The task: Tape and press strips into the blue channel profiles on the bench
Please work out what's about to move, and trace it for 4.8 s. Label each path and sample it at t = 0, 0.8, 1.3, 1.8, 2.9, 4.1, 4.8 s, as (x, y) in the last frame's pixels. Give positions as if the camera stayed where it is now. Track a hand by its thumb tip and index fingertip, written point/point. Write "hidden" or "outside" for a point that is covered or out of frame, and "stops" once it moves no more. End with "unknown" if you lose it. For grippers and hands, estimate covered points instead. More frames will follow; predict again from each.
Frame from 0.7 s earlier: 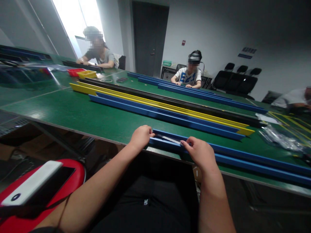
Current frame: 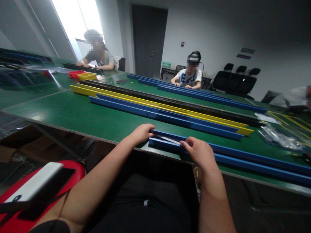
thin silver pressing tool: (173, 140) (174, 141) (174, 141) (174, 141) (176, 142) (204, 145) (205, 145)
left hand: (153, 135)/(153, 134) (160, 137)/(160, 135) (160, 137)/(160, 135) (157, 135)/(157, 134) (156, 135)/(158, 134) (157, 135)/(159, 134) (183, 142)/(182, 140)
right hand: (182, 141)/(186, 146) (182, 141)/(186, 145) (183, 142)/(186, 145) (184, 142)/(185, 145) (185, 143)/(187, 140) (194, 142)/(194, 142) (195, 142)/(193, 142)

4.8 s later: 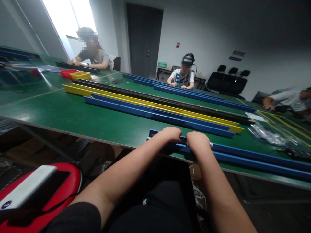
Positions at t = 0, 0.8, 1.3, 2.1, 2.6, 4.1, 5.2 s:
long blue channel profile: (231, 156) (224, 156) (221, 154) (218, 154) (217, 154) (207, 151) (209, 152)
thin silver pressing tool: (200, 143) (191, 142) (181, 139) (198, 143) (199, 144) (186, 141) (185, 141)
left hand: (179, 141)/(178, 139) (168, 138)/(166, 137) (153, 135)/(153, 133) (158, 136)/(158, 134) (176, 141)/(175, 138) (166, 138)/(164, 137) (163, 139)/(163, 137)
right hand: (191, 140)/(189, 140) (176, 139)/(179, 139) (182, 139)/(187, 135) (189, 140)/(187, 141) (188, 140)/(187, 141) (172, 138)/(176, 139) (183, 142)/(186, 140)

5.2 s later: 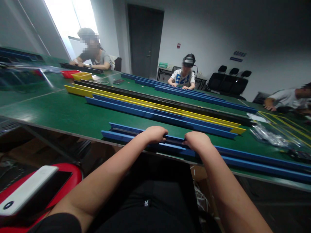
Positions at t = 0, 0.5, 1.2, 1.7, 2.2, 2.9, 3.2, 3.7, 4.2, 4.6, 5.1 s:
long blue channel profile: (211, 154) (212, 155) (211, 155) (211, 155) (209, 155) (202, 153) (202, 153) (202, 152) (201, 153) (198, 152) (190, 151)
thin silver pressing tool: (187, 142) (199, 144) (199, 145) (199, 146) (196, 146) (187, 144) (190, 144) (201, 145) (202, 147) (198, 146) (187, 144)
left hand: (165, 140)/(164, 138) (166, 140)/(165, 137) (180, 144)/(177, 140) (181, 143)/(178, 141) (177, 142)/(174, 141) (174, 143)/(172, 140) (175, 143)/(173, 140) (179, 145)/(175, 141) (181, 144)/(179, 143) (176, 143)/(173, 142) (163, 141)/(162, 141)
right hand: (185, 143)/(188, 142) (188, 142)/(188, 142) (187, 141)/(187, 143) (189, 141)/(187, 143) (185, 141)/(184, 142) (187, 143)/(189, 143) (188, 143)/(192, 143) (190, 142)/(189, 144) (192, 142)/(190, 144) (188, 142)/(187, 144) (174, 140)/(175, 142)

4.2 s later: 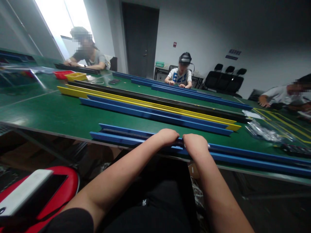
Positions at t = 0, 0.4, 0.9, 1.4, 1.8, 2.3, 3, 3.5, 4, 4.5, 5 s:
long blue channel profile: (197, 151) (194, 150) (186, 149) (184, 148) (183, 149) (183, 149) (181, 149) (170, 145) stops
thin silver pressing tool: (198, 144) (194, 144) (183, 143) (181, 142) (195, 144) (195, 145) (196, 146) (169, 142) (185, 143) (193, 146) (194, 146)
left hand: (177, 142)/(175, 141) (172, 142)/(170, 141) (160, 140)/(159, 140) (160, 141)/(159, 139) (161, 141)/(159, 138) (168, 143)/(167, 140) (173, 142)/(172, 142) (161, 142)/(159, 141) (157, 141)/(157, 139) (164, 143)/(163, 140) (176, 145)/(174, 143)
right hand: (188, 140)/(186, 142) (184, 140)/(183, 142) (170, 138)/(171, 141) (181, 142)/(185, 140) (184, 141)/(183, 142) (184, 141)/(183, 143) (185, 140)/(183, 143) (171, 141)/(174, 141) (180, 144)/(183, 143) stops

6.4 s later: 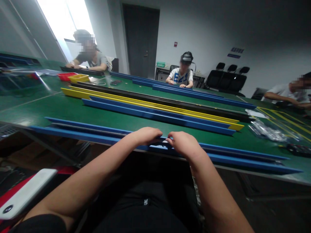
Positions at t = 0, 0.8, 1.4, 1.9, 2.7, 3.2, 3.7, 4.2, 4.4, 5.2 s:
long blue channel profile: (159, 144) (159, 144) (157, 144) (154, 143) (145, 140) (145, 141) (144, 142) (140, 141) (140, 142) (135, 140)
thin silver pressing tool: (167, 142) (193, 144) (194, 146) (194, 147) (174, 144) (192, 145) (192, 147) (192, 147) (191, 147) (172, 143)
left hand: (159, 142)/(159, 140) (167, 143)/(165, 140) (175, 143)/(173, 143) (175, 142)/(172, 142) (159, 142)/(158, 140) (161, 142)/(159, 140) (173, 145)/(170, 143) (174, 144)/(171, 143) (172, 144)/(169, 143) (160, 143)/(159, 142)
right hand: (168, 140)/(170, 140) (183, 141)/(182, 143) (183, 141)/(182, 144) (183, 140)/(182, 144) (177, 144)/(181, 143) (179, 142)/(180, 143) (180, 140)/(179, 142) (179, 141)/(179, 144) (175, 142)/(178, 144) (174, 141)/(177, 141)

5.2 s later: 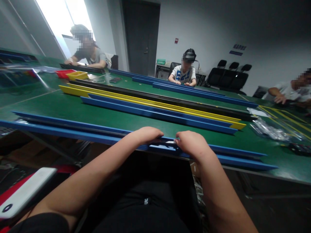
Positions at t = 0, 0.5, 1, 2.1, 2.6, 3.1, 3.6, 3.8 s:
long blue channel profile: (135, 138) (135, 139) (135, 139) (129, 135) (126, 133) (125, 135) (128, 135) (128, 136)
thin silver pressing tool: (173, 142) (194, 144) (196, 145) (186, 140) (178, 138) (197, 141) stops
left hand: (160, 142)/(159, 140) (160, 142)/(159, 139) (170, 143)/(170, 141) (163, 139)/(162, 138) (159, 138)/(158, 137) (164, 139)/(162, 136) (172, 140)/(171, 138) (172, 140)/(171, 139)
right hand: (175, 140)/(178, 140) (182, 143)/(183, 143) (184, 141)/(183, 142) (175, 135)/(174, 138) (180, 137)/(183, 136) (185, 139)/(184, 139) stops

